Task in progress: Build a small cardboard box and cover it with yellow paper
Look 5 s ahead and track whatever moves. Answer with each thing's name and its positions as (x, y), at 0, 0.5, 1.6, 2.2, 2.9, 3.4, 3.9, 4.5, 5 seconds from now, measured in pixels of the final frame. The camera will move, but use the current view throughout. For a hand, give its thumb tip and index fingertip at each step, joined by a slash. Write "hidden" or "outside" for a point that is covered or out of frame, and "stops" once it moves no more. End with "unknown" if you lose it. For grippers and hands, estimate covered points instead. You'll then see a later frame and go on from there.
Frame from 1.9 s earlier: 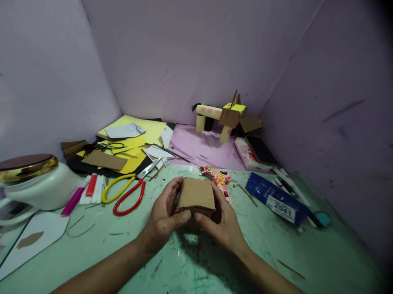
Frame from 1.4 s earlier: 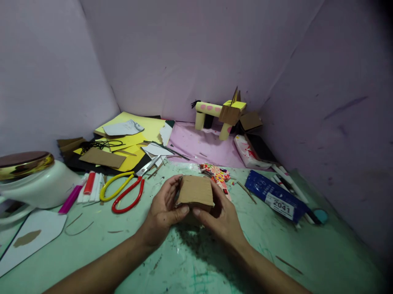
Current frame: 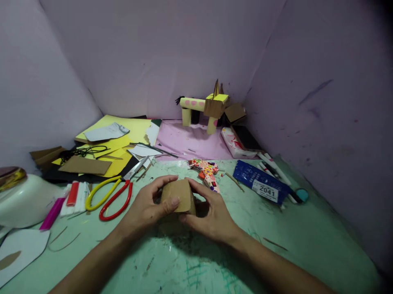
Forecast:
small brown cardboard box: (178, 203) (181, 203) (186, 208) stops
left hand: (181, 197)/(178, 179) (185, 201)/(183, 181) (189, 212)/(192, 187) (186, 214)/(187, 187) (180, 242)/(174, 179) (181, 239)/(176, 181) (179, 234)/(177, 182) stops
right hand: (180, 217)/(180, 179) (181, 218)/(181, 178) (192, 213)/(180, 191) (191, 215)/(180, 193) (194, 212)/(190, 182) (192, 230)/(189, 232) (196, 228)/(195, 234) (190, 220)/(186, 191) (190, 220)/(187, 185)

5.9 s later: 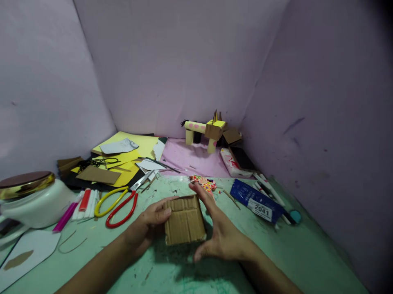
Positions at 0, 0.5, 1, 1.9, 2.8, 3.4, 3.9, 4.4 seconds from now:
small brown cardboard box: (185, 220) (187, 212) (182, 217) (158, 191) (159, 191) (183, 211) (186, 212) (185, 214)
left hand: (174, 209)/(187, 199) (187, 236)/(188, 195) (181, 227)/(188, 196) (153, 192)/(151, 177) (154, 192)/(153, 179) (179, 227)/(178, 189) (183, 228)/(184, 192) (187, 234)/(183, 194)
right hand: (190, 267)/(193, 184) (187, 235)/(190, 196) (196, 237)/(189, 192) (203, 201)/(210, 198) (205, 201)/(209, 199) (209, 193)/(212, 190) (198, 225)/(197, 186) (193, 235)/(195, 188)

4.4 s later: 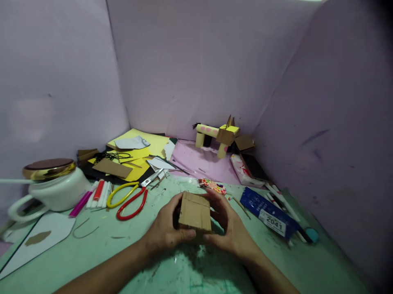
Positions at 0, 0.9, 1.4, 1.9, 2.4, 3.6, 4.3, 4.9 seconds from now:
small brown cardboard box: (195, 216) (196, 220) (190, 214) (195, 218) (185, 223) (184, 225) (187, 230) (195, 219)
left hand: (198, 235)/(194, 195) (197, 237)/(196, 197) (187, 198)/(181, 189) (191, 218)/(189, 190) (190, 243)/(184, 201) (184, 248)/(188, 202) (179, 201)/(187, 204) (196, 239)/(188, 194)
right hand: (202, 237)/(206, 191) (201, 230)/(203, 220) (194, 251)/(202, 193) (202, 226)/(199, 195) (195, 245)/(190, 209) (192, 242)/(184, 239) (191, 272)/(200, 194) (207, 245)/(202, 196)

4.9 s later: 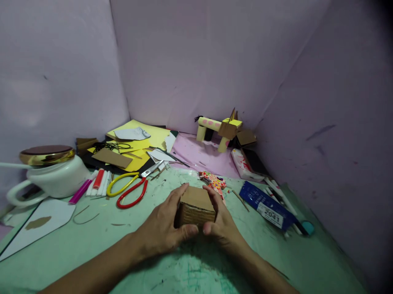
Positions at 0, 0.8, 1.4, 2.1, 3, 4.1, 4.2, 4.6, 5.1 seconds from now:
small brown cardboard box: (196, 208) (197, 209) (190, 202) (189, 201) (188, 201) (188, 204) stops
floral-patterned hot glue gun: (214, 182) (214, 182) (215, 183) (239, 174) (236, 199) (233, 199) (233, 199) (233, 193) (234, 194)
left hand: (197, 228)/(189, 185) (196, 224)/(190, 186) (194, 216)/(177, 175) (192, 215)/(179, 176) (193, 216)/(178, 177) (178, 212)/(186, 213) (177, 211)/(185, 214) (182, 219)/(186, 197) (174, 215)/(185, 197)
right hand: (209, 232)/(203, 187) (205, 243)/(203, 188) (213, 193)/(221, 194) (225, 195)/(225, 189) (226, 220)/(224, 210) (224, 218)/(225, 220) (225, 220)/(221, 216) (224, 210)/(220, 205) (225, 209)/(223, 209)

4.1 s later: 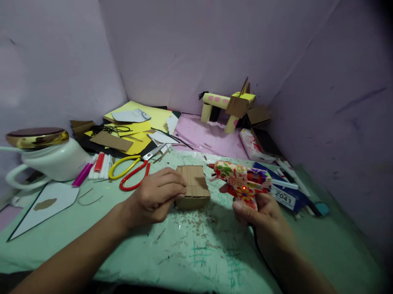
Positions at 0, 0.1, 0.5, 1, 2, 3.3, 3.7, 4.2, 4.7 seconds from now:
small brown cardboard box: (192, 186) (193, 187) (193, 186) (193, 186) (191, 178) (188, 197) (188, 197) (184, 193) (185, 195)
floral-patterned hot glue gun: (242, 180) (242, 181) (243, 174) (243, 175) (213, 165) stops
left hand: (181, 194)/(190, 196) (180, 193)/(189, 196) (185, 201)/(190, 179) (177, 197)/(188, 179) (191, 193)/(180, 151) (179, 157)/(190, 169) (179, 158)/(193, 169) (183, 222)/(185, 167) (175, 208)/(188, 173)
right hand: (232, 200)/(232, 202) (232, 202)/(228, 198) (232, 192)/(227, 187) (233, 190)/(230, 191) (227, 181)/(216, 151) (206, 175)/(191, 176) stops

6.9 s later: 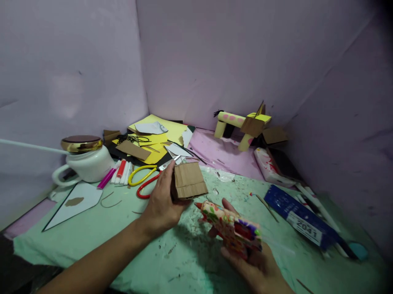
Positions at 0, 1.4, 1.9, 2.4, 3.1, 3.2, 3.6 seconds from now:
floral-patterned hot glue gun: (230, 225) hidden (231, 223) (234, 222) (237, 219) (237, 219) (241, 205)

